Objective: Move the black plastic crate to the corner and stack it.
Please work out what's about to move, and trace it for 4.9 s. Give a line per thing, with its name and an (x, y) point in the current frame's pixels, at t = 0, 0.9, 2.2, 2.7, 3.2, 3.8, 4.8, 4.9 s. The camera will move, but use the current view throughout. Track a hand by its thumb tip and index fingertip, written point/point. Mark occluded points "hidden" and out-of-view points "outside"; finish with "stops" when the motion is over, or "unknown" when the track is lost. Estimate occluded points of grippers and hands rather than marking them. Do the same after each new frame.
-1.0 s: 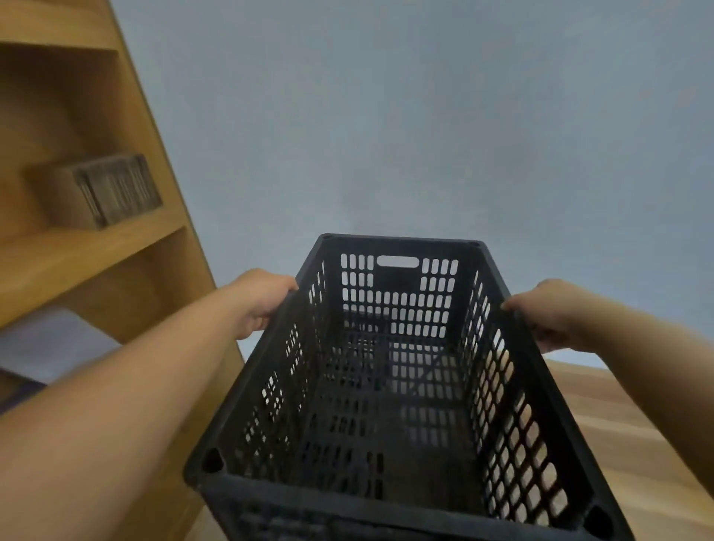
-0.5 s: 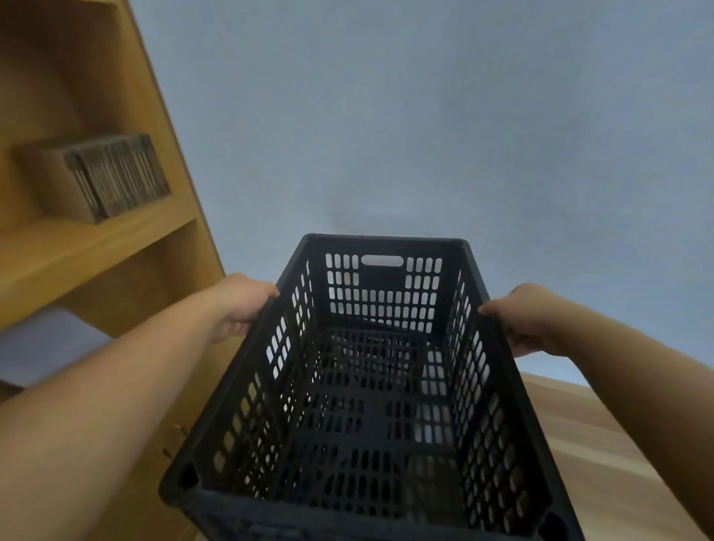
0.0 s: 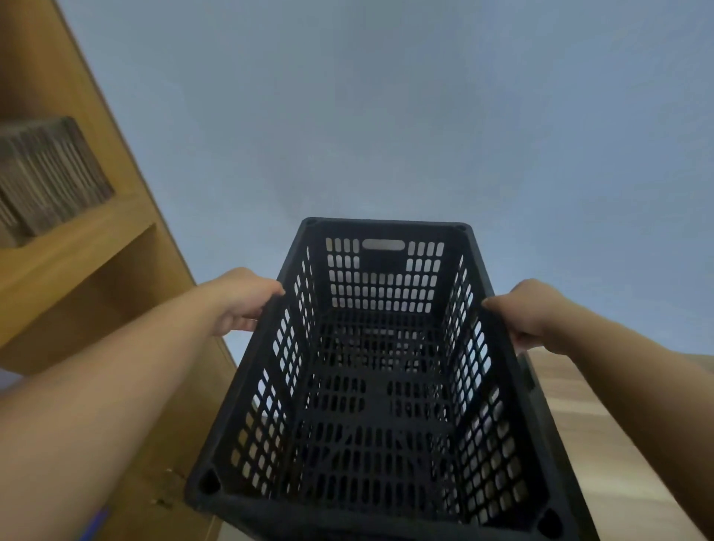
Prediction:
black plastic crate: (379, 374) (375, 375) (380, 386) (410, 387) (426, 381) (417, 370) (418, 366) (424, 360)
left hand: (281, 294)/(284, 303) (281, 298)/(278, 305) (286, 304)/(289, 320) (295, 335)/(295, 346) (318, 353)/(292, 335) (330, 285)/(319, 249) (308, 295)/(289, 257) (305, 297)/(282, 260)
right hand: (494, 303)/(504, 322) (485, 300)/(502, 327) (495, 349)/(501, 339) (503, 326)/(505, 305) (500, 301)/(500, 280) (509, 400)/(547, 353) (530, 397)/(526, 397) (537, 378)/(533, 380)

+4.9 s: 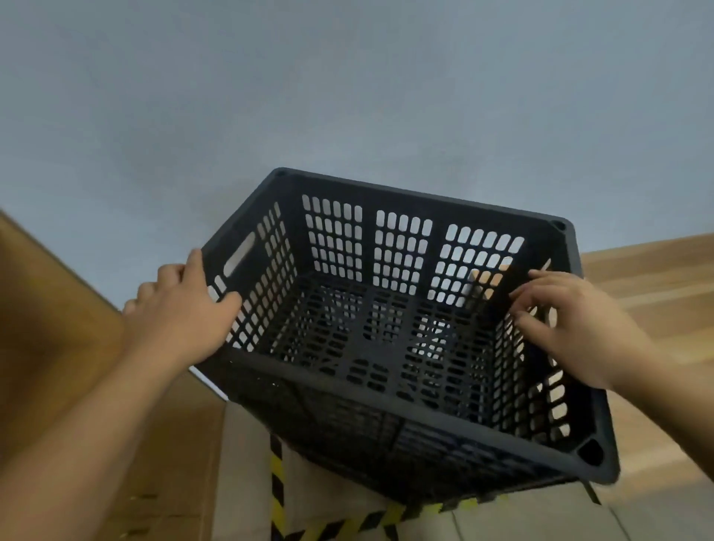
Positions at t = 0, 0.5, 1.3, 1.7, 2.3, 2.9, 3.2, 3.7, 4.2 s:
black plastic crate: (396, 329) (416, 297) (414, 288) (401, 283) (398, 289) (402, 295) (404, 295) (381, 286) (379, 289)
left hand: (237, 288)/(194, 246) (267, 316)/(202, 291) (240, 327)/(215, 295) (236, 303)/(212, 277) (233, 305)/(211, 285) (223, 307)/(205, 284) (179, 346)/(223, 328) (243, 391)/(265, 381) (242, 402)/(259, 385)
right hand: (515, 321)/(510, 323) (523, 249)/(508, 214) (584, 283)/(562, 259) (565, 274)/(548, 254) (573, 275)/(546, 249) (577, 290)/(550, 273) (597, 291)/(579, 302) (512, 373)/(500, 367) (521, 365)/(494, 369)

